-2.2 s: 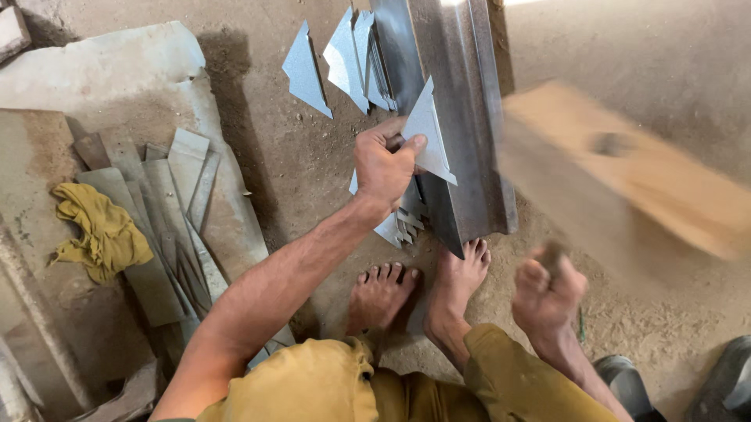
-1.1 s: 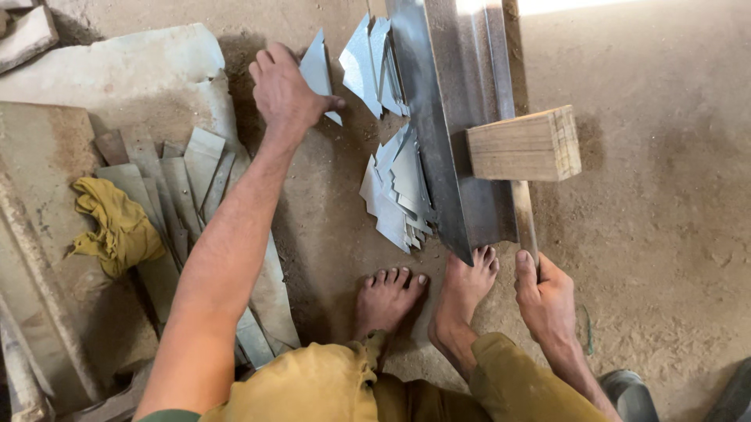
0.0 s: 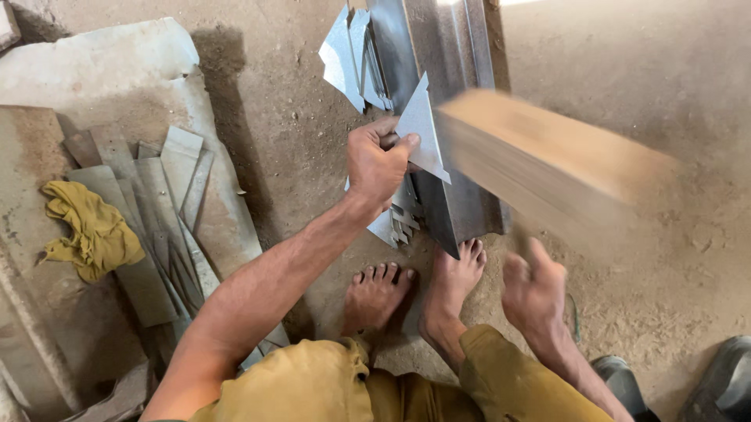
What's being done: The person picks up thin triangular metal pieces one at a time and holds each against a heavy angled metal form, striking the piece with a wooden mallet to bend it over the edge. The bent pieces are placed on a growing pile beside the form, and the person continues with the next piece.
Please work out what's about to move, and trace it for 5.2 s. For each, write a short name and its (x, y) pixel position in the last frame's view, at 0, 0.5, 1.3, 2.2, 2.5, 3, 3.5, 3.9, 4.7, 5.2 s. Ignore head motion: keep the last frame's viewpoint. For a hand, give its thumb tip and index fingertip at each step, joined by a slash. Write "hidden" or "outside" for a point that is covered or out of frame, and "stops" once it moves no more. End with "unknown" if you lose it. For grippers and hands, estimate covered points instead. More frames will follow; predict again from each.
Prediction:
wooden mallet: (546, 164) (597, 159) (501, 118) (502, 145) (508, 141) (596, 209) (567, 156) (629, 211) (503, 146) (511, 143)
triangular metal piece: (420, 130) (421, 130) (423, 130) (397, 169) hidden hidden hidden hidden hidden hidden
triangular metal piece: (339, 59) (339, 59) (339, 59) (343, 85) (417, 139) (422, 137) (424, 138) (423, 138) (432, 223) (397, 179)
left hand: (416, 135)/(419, 122) (416, 137)/(419, 126) (418, 135)/(420, 125) (346, 96)/(330, 68) (416, 145)/(420, 128) (420, 144)/(423, 125) (419, 147)/(422, 130) (419, 147)/(423, 132) (417, 239)/(420, 234) (362, 82)/(328, 31)
right hand: (511, 254)/(520, 266) (532, 260)/(526, 267) (505, 237)/(504, 250) (505, 250)/(506, 274) (508, 249)/(503, 271) (527, 269)/(519, 273) (530, 265)/(527, 271) (513, 251)/(515, 263) (502, 240)/(504, 258) (510, 239)/(508, 263)

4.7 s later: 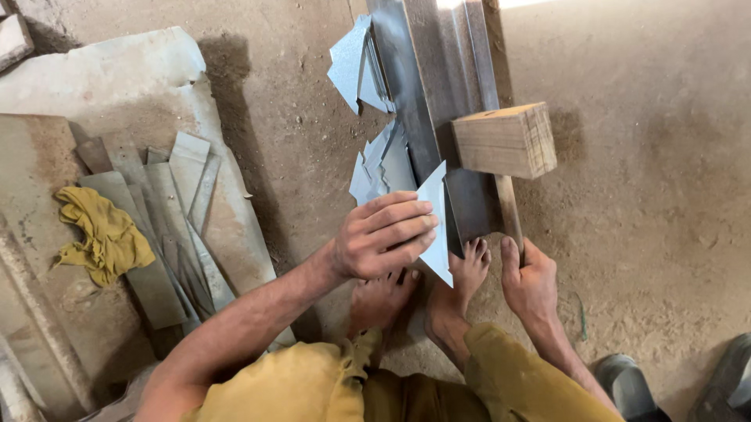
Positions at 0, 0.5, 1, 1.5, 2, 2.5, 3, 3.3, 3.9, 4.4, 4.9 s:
wooden mallet: (505, 145) (513, 143) (516, 142) (646, 166) (597, 209) (623, 148) (512, 119) (508, 156) (509, 151) (511, 146) (593, 209)
triangular metal piece: (435, 223) (400, 180) hidden hidden hidden hidden hidden hidden hidden hidden hidden
triangular metal piece: (346, 68) (345, 65) (393, 123) (423, 136) (423, 137) (423, 139) (425, 139) (399, 172) (399, 172) hidden hidden
triangular metal piece: hidden hidden hidden hidden hidden hidden hidden (356, 65) (327, 73) (415, 138) (426, 140)
left hand: (421, 239)/(424, 234) (365, 86)/(330, 37) (391, 137)/(391, 120) (420, 148)/(424, 132) (421, 146)/(424, 130) (421, 147)/(424, 134) (421, 152)/(420, 146) (371, 104)/(341, 78) (324, 80)/(302, 52) (408, 146)/(412, 134) (420, 149)/(425, 135)
right hand: (506, 239)/(508, 257) (514, 238)/(512, 262) (520, 252)/(516, 275) (573, 288)/(544, 284) (545, 254)/(530, 262) (541, 256)/(532, 267) (515, 240)/(513, 257) (512, 255)/(513, 279) (514, 253)/(514, 278) (514, 255)/(511, 275) (525, 264)/(516, 276)

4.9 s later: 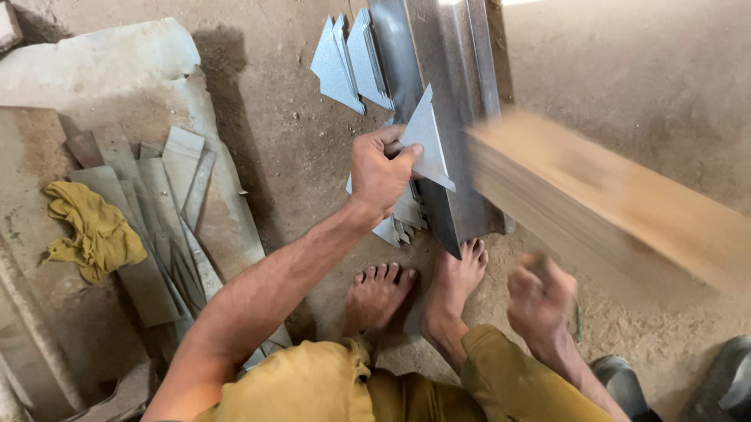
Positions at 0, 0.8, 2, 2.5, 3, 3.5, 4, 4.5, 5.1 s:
wooden mallet: (593, 211) (583, 147) (507, 154) (512, 141) (601, 165) (498, 143) (627, 184) (503, 147) (520, 155)
triangular metal piece: (425, 138) (426, 139) (396, 170) hidden hidden hidden hidden hidden hidden
triangular metal piece: (331, 64) (331, 64) (317, 67) (422, 135) (425, 135) (423, 135) (425, 136) (397, 170) hidden
triangular metal piece: hidden hidden (337, 63) (337, 63) (337, 63) (337, 63) (337, 63) (337, 63) (395, 124)
left hand: (419, 148)/(424, 133) (418, 147)/(423, 133) (341, 84)/(298, 60) (417, 144)/(420, 131) (419, 143)/(423, 129) (420, 144)/(424, 129) (420, 143)/(422, 129) (363, 85)/(319, 55) (393, 139)/(392, 115)
right hand: (524, 265)/(514, 277) (531, 257)/(528, 267) (514, 257)/(513, 282) (518, 253)/(516, 277) (539, 269)/(529, 279) (509, 257)/(516, 271) (567, 243)/(542, 250) (507, 249)/(508, 271) (514, 259)/(510, 280)

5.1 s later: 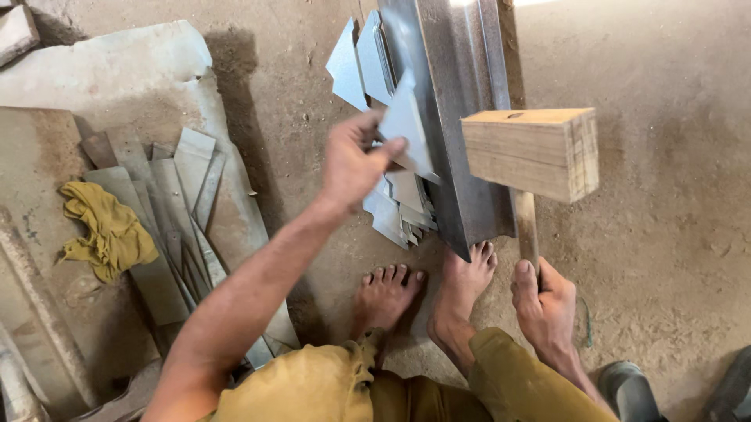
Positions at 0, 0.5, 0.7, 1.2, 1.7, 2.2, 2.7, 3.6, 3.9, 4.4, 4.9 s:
wooden mallet: (530, 157) (643, 225) (575, 170) (501, 161) (641, 199) (514, 152) (516, 146) (630, 246) (635, 234) (627, 152) (516, 154)
triangular metal piece: (404, 127) (432, 137) (433, 138) (430, 137) (434, 139) (404, 171) hidden hidden hidden hidden hidden
triangular metal piece: (345, 66) (345, 66) (345, 66) (345, 66) (345, 66) (345, 66) (413, 129) (433, 137) (433, 137) (432, 137) (406, 170)
left hand: (401, 141)/(401, 117) (428, 150)/(431, 131) (428, 148)/(433, 131) (428, 148)/(434, 131) (429, 148)/(434, 131) (373, 96)/(333, 56) (404, 141)/(408, 124) (426, 146)/(432, 129) (426, 146)/(431, 132) (426, 146)/(431, 133) (384, 111)/(362, 90)
right hand: (522, 262)/(518, 284) (561, 278)/(544, 288) (538, 267)/(537, 283) (512, 260)/(523, 268) (553, 268)/(533, 280) (517, 254)/(518, 280) (520, 258)/(518, 284) (541, 270)/(533, 277) (550, 276)/(534, 285) (553, 260)/(541, 274) (517, 254)/(519, 280)

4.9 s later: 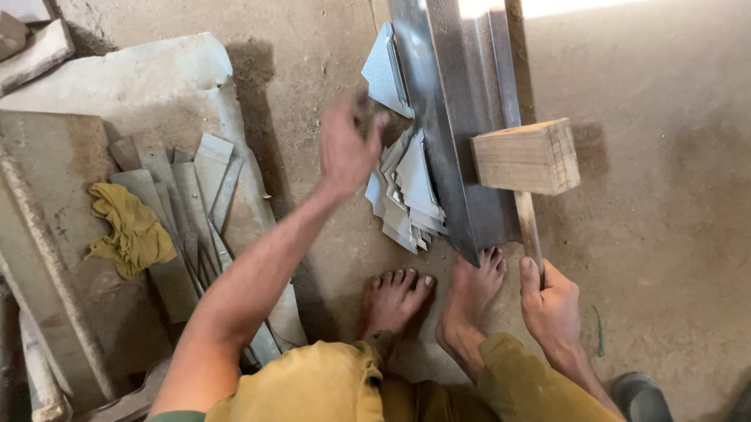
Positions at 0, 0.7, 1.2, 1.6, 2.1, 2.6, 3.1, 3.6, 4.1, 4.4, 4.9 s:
wooden mallet: (526, 161) (542, 156) (682, 211) (641, 245) (586, 148) (512, 131) (525, 152) (526, 155) (543, 154) (528, 144) (603, 154)
triangular metal piece: (383, 70) (416, 135) (443, 144) (443, 143) (443, 143) (442, 142) (413, 173) (413, 173) hidden hidden hidden
triangular metal piece: hidden (378, 69) (378, 69) (378, 69) (378, 69) (378, 69) (378, 69) (372, 66) (422, 131) (439, 134) (441, 135)
left hand: (395, 118)/(374, 98) (409, 148)/(409, 126) (438, 154)/(441, 136) (440, 154)/(443, 142) (439, 155)/(443, 140) (439, 151)/(439, 141) (394, 92)/(361, 50) (393, 85)/(354, 50) (413, 144)/(417, 131) (434, 142)/(433, 145) (436, 144)/(439, 124)
right hand: (527, 260)/(529, 286) (534, 266)/(530, 288) (603, 320)/(572, 298) (558, 276)/(549, 290) (548, 264)/(542, 273) (526, 252)/(531, 268) (527, 257)/(527, 282) (527, 259)/(527, 283) (535, 267)/(529, 284) (537, 264)/(531, 284) (547, 263)/(543, 265)

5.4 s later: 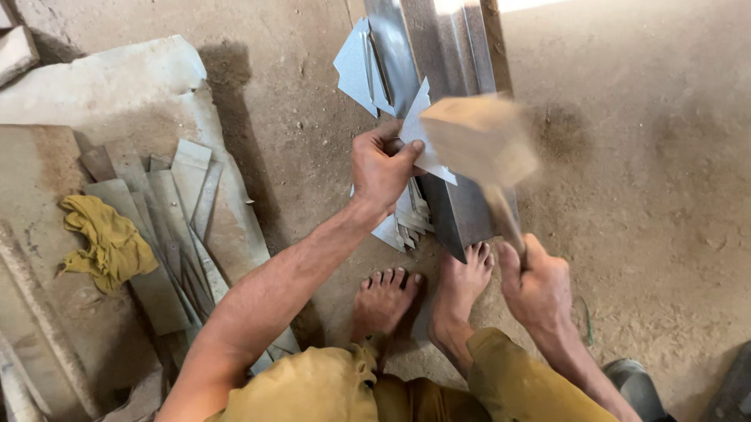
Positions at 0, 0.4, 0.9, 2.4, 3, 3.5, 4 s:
wooden mallet: (479, 143) (547, 116) (506, 137) (527, 143) (494, 156) (619, 185) (525, 112)
triangular metal piece: (420, 132) (425, 134) (433, 197) hidden hidden hidden hidden
triangular metal piece: (353, 66) (353, 66) (353, 66) (402, 130) (420, 136) stops
left hand: (420, 143)/(419, 126) (420, 144)/(423, 128) (402, 182)/(416, 177) (393, 144)/(397, 127) (415, 147)/(423, 129) (420, 147)/(426, 130) (419, 150)/(424, 136)
right hand: (505, 252)/(518, 265) (523, 247)/(526, 257) (514, 246)/(516, 265) (521, 255)/(519, 277) (509, 254)/(518, 263) (547, 268)/(537, 275) (523, 246)/(521, 263)

